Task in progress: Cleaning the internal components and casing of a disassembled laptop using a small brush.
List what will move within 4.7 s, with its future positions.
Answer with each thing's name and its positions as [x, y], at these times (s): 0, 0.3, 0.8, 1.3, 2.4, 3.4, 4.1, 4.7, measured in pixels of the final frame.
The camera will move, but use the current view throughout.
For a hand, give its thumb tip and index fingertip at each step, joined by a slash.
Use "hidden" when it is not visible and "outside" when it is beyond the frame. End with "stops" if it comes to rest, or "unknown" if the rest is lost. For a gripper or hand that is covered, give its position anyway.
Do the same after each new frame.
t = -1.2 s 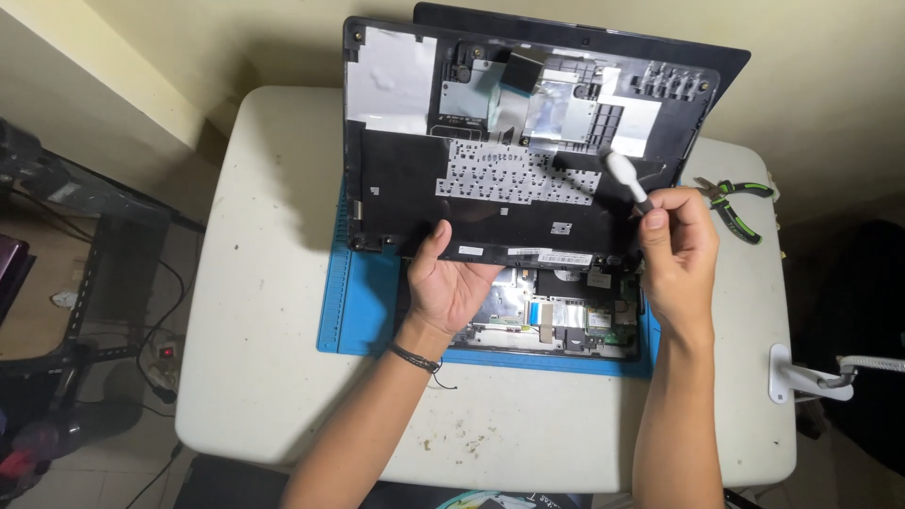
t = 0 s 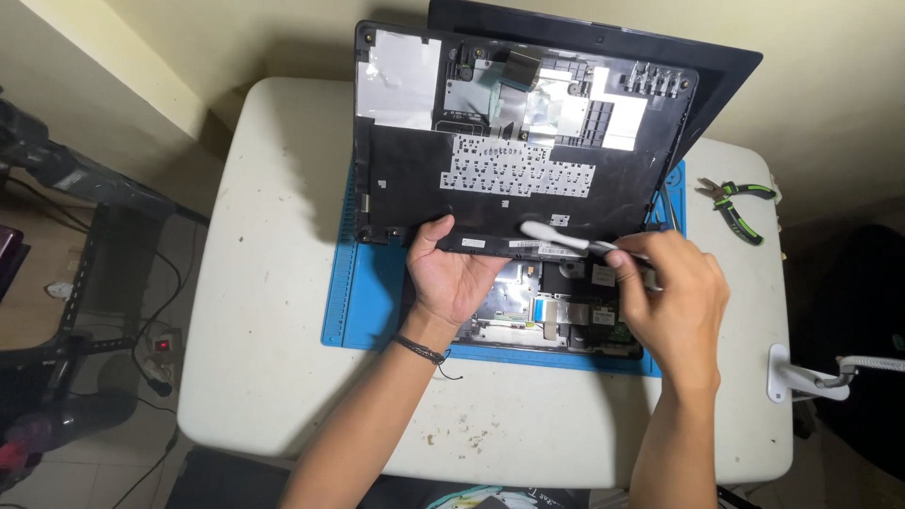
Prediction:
black laptop keyboard top case: [516, 144] [512, 141] [503, 143] [497, 145] [499, 157] [483, 154] [492, 158] [498, 162]
white and black toothbrush: [600, 249] [617, 268] [592, 264] [617, 266] [626, 208] [642, 240] [706, 204] [706, 202]
left hand: [453, 219]/[473, 185] [449, 218]/[468, 183] [438, 214]/[459, 177] [432, 212]/[450, 179] [435, 217]/[458, 184] [425, 214]/[445, 180] [423, 217]/[442, 186] [432, 231]/[452, 196]
right hand: [612, 253]/[617, 256] [631, 274]/[640, 279] [604, 270]/[613, 272] [626, 270]/[635, 270] [642, 215]/[648, 216] [658, 255]/[653, 262] [649, 212]/[663, 199] [650, 208]/[655, 222]

